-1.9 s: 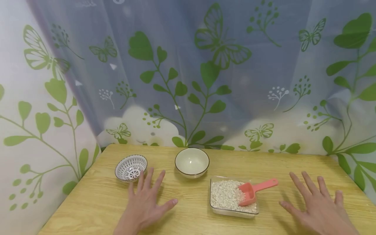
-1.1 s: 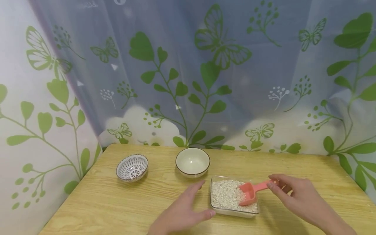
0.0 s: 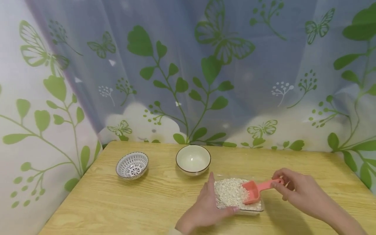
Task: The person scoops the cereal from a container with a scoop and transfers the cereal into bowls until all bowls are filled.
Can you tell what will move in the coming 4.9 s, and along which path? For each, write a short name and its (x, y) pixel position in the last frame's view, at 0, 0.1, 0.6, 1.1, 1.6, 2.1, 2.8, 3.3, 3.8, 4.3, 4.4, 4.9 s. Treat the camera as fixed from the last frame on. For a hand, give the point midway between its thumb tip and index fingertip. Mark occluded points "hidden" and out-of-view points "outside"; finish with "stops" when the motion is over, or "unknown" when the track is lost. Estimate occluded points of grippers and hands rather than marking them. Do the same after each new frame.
pink plastic scoop: (257, 189) (257, 189) (257, 193) (255, 194) (253, 195) (250, 195) (249, 195) (251, 195) (248, 195) (250, 196) stops
right hand: (266, 179) (266, 181) (264, 187) (267, 190) (265, 192) (260, 192) (259, 192) (261, 193) (258, 193) (263, 195) stops

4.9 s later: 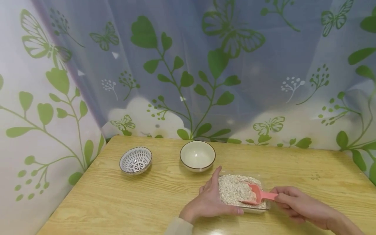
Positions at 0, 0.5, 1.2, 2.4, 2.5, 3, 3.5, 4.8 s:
pink plastic scoop: (258, 195) (258, 193) (259, 188) (264, 177) (263, 175) (258, 165) (245, 157) (218, 149)
left hand: (229, 182) (229, 182) (229, 182) (201, 155) (197, 151) (193, 147) (195, 149) (196, 151)
right hand: (269, 195) (270, 194) (271, 190) (278, 181) (278, 178) (273, 168) (260, 162) (230, 152)

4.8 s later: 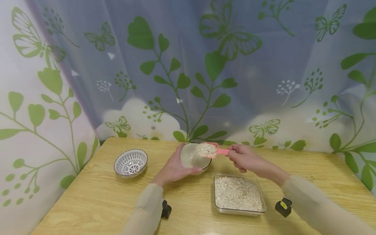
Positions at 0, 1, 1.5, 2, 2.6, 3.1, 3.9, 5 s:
pink plastic scoop: (214, 151) (210, 148) (207, 146) (209, 148) (222, 151) (234, 160) (256, 174) (267, 181)
left hand: (192, 153) (192, 153) (193, 154) (192, 153) (189, 155) (192, 158) (211, 177) (224, 184)
right hand: (227, 154) (220, 153) (219, 153) (220, 152) (236, 156) (249, 163) (271, 171) (278, 174)

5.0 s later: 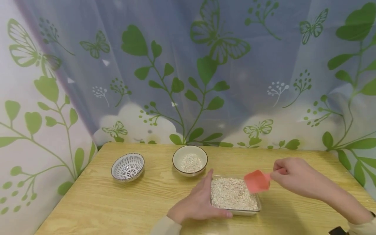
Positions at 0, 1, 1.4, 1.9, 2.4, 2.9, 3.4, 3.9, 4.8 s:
pink plastic scoop: (261, 180) (251, 187) (255, 186) (252, 189) (251, 191) (249, 193) (248, 193) (246, 193) (245, 194)
right hand: (271, 173) (260, 177) (261, 177) (260, 180) (260, 185) (261, 185) (261, 188) (257, 189) (261, 192)

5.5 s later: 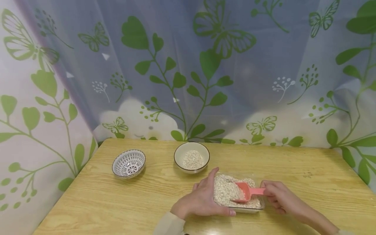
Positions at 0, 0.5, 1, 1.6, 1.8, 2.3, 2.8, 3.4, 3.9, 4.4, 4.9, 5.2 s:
pink plastic scoop: (247, 192) (247, 190) (250, 189) (251, 189) (252, 190) (255, 185) (254, 182) (256, 180) (256, 178) (255, 173) (250, 168) (247, 163)
right hand: (263, 190) (264, 188) (266, 190) (265, 191) (265, 192) (267, 188) (266, 186) (268, 184) (269, 181) (267, 178) (263, 172) (260, 168)

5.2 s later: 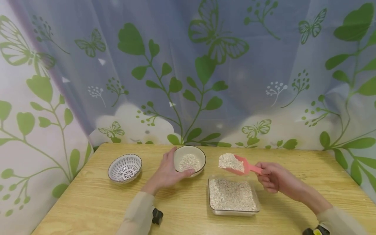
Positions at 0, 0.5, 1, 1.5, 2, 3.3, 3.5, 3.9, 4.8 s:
pink plastic scoop: (243, 166) (238, 159) (227, 155) (217, 152) (211, 153) (202, 153) (202, 154) (200, 155) (197, 155)
right hand: (255, 170) (250, 161) (241, 158) (233, 156) (225, 155) (212, 158) (214, 159) (213, 161) (211, 159)

